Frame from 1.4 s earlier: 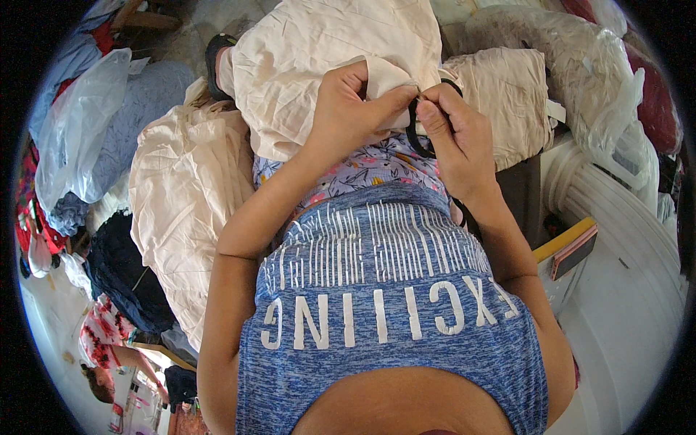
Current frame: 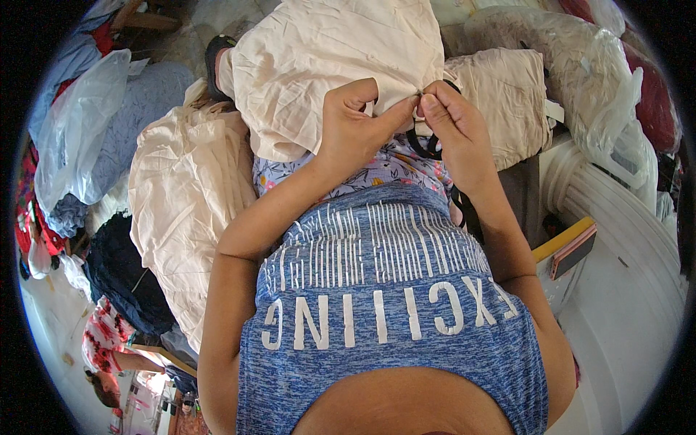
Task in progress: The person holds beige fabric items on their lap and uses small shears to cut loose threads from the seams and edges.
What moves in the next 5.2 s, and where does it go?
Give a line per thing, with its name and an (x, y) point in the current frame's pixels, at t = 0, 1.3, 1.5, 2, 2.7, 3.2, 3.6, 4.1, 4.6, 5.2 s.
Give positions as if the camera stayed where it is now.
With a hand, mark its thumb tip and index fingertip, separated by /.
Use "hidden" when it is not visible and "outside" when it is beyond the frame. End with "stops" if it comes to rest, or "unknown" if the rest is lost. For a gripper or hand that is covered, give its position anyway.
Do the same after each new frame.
left hand: (412, 104)/(406, 107) (405, 100)/(405, 94) (407, 98)/(407, 91) (405, 97)/(407, 89) (406, 103)/(395, 105) (401, 85)/(403, 83) (408, 100)/(403, 92) (398, 92)/(402, 78) (402, 93)/(400, 85) (397, 87)/(395, 83)
right hand: (425, 99)/(422, 109) (436, 86)/(434, 76) (432, 96)/(429, 85) (428, 97)/(425, 91) (424, 93)/(430, 98) (423, 94)/(425, 81) (421, 84)/(420, 76) (423, 83)/(423, 75) (415, 98)/(420, 80) (416, 86)/(417, 79)

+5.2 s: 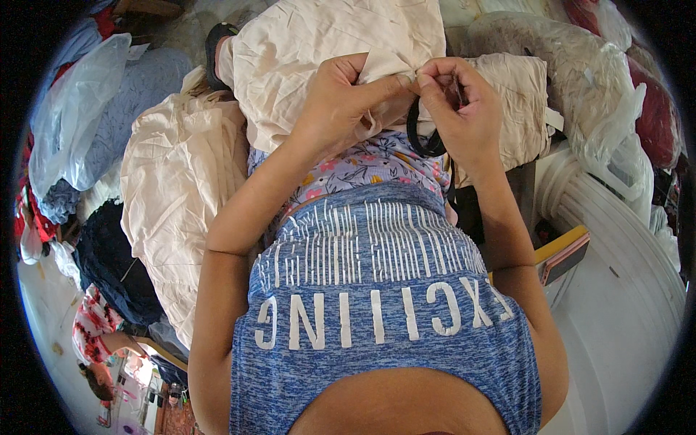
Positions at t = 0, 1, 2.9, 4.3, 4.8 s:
beige fabric garment: (331, 54) (335, 65) (340, 68) (342, 56) (343, 56)
left hand: (403, 85)/(401, 81) (405, 88)/(414, 90) (420, 100)/(413, 111) (411, 96)/(408, 101) (411, 93)/(407, 96)
right hand: (423, 86)/(424, 78) (429, 103)/(431, 89) (434, 96)/(442, 95) (433, 82)/(434, 67) (428, 103)/(435, 80)

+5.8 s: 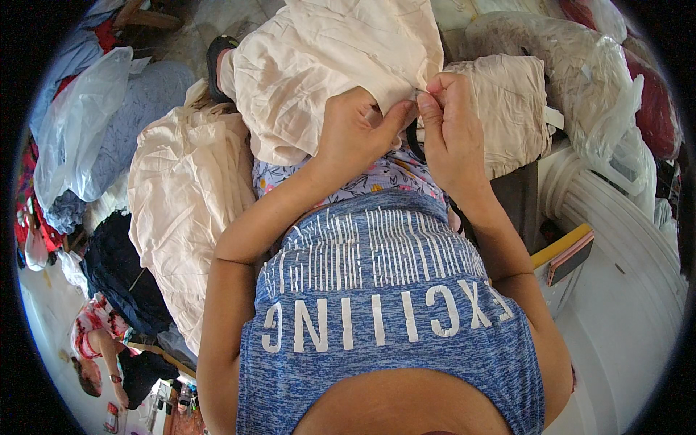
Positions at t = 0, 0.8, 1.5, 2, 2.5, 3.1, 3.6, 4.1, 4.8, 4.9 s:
small black-handled shears: (419, 126) (426, 129) (441, 124) (427, 126) (424, 126) (433, 122) (434, 117) (430, 109) (427, 117) (426, 117)
left hand: (411, 104)/(410, 103) (405, 101)/(404, 101) (421, 123)/(418, 107) (415, 99)/(412, 100) (414, 100)/(406, 109) (410, 96)/(409, 95) (411, 102)/(403, 101) (410, 92)/(395, 112) stops
right hand: (425, 97)/(435, 88) (423, 96)/(431, 76) (453, 85)/(442, 71) (430, 103)/(443, 85) (429, 94)/(439, 85) (422, 93)/(428, 73) (437, 79)/(428, 65) (428, 93)/(435, 82) stops

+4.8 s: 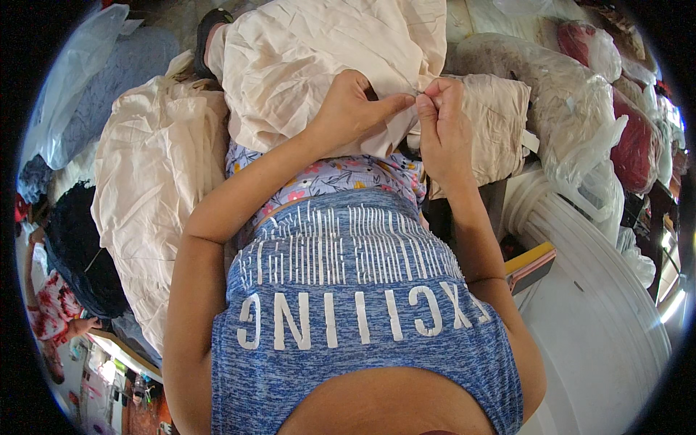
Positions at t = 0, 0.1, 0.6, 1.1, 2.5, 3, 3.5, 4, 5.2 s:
left hand: (410, 99)/(387, 115) (406, 101)/(385, 115) (409, 98)/(398, 105) (405, 104)/(389, 108) (402, 97)/(387, 111) (403, 99)/(381, 117) (401, 93)/(381, 111) (403, 103)/(401, 93) (406, 105)/(402, 93)
right hand: (423, 99)/(430, 92) (422, 99)/(430, 93) (420, 102)/(433, 93) (416, 99)/(426, 89) (414, 96)/(423, 87) (413, 94)/(421, 86) (416, 94)/(426, 76) (436, 80)/(430, 62) (411, 96)/(419, 83)

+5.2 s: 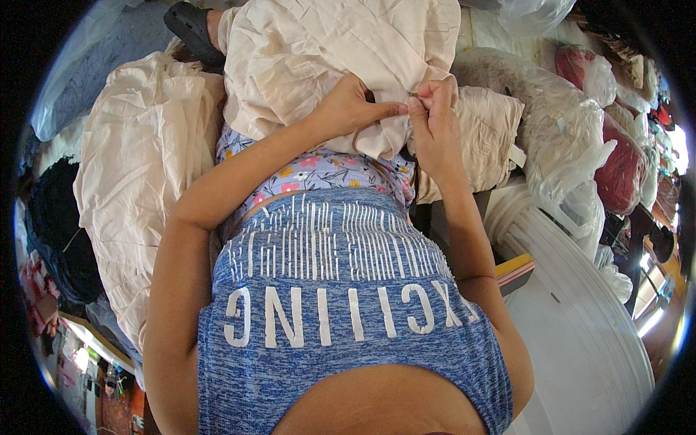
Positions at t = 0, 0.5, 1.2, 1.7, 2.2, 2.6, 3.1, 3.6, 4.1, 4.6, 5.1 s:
beige fabric garment: (338, 64) (338, 63) (339, 60) (338, 61) (339, 63) (337, 61) (353, 39) (345, 31) (346, 36) (351, 39) (344, 36)
small black-handled shears: (416, 122) (425, 131) (423, 126) (415, 121) (415, 124) (425, 131) (421, 131) (415, 131) (426, 133) (434, 142) (426, 133)
left hand: (409, 109)/(405, 97) (404, 104)/(401, 98) (400, 99)/(395, 94) (404, 102)/(400, 95) (406, 102)/(401, 95) (402, 99)/(391, 104) (389, 102)/(389, 95) (386, 90)/(385, 86) (399, 106)/(401, 91) (407, 107)/(406, 105) (400, 101)/(390, 107)
right hand: (415, 100)/(423, 89) (418, 100)/(425, 87) (418, 86)/(423, 73) (413, 96)/(423, 89) (412, 96)/(421, 90) (414, 101)/(422, 89) (409, 89)/(405, 74) (399, 86)/(404, 71) (401, 96)/(411, 96) (415, 109)/(412, 82) (416, 104)/(418, 91)

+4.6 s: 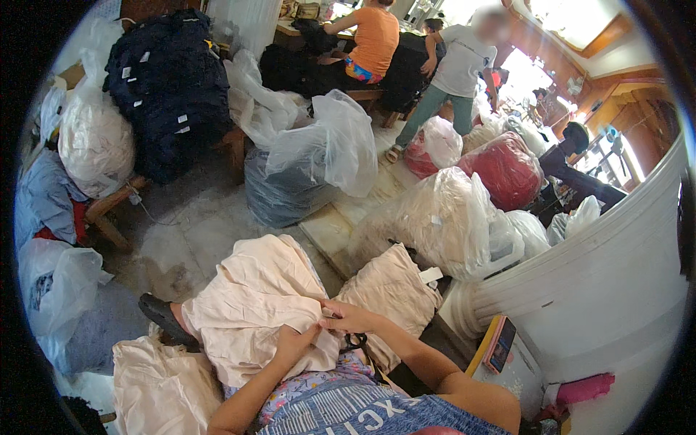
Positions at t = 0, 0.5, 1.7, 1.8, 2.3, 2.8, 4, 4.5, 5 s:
beige fabric garment: (261, 307) (257, 306) (266, 321) stops
small black-handled shears: (347, 332) (340, 330) (328, 324) (328, 325) (327, 324) (334, 323) (329, 321) (329, 321) (337, 328)
left hand: (317, 324)/(317, 323) (312, 324)/(311, 330) (313, 318)/(310, 318) (312, 318)/(310, 317) (313, 318)/(312, 317) (314, 319)/(312, 318) (315, 321)/(313, 316) (316, 322)/(313, 318) (314, 320)/(307, 311)
right hand: (319, 324)/(310, 308) (320, 320)/(316, 310) (321, 318)/(325, 313) (321, 318)/(325, 312) (320, 318)/(324, 311) (324, 320)/(325, 304) (320, 318)/(324, 309) stops

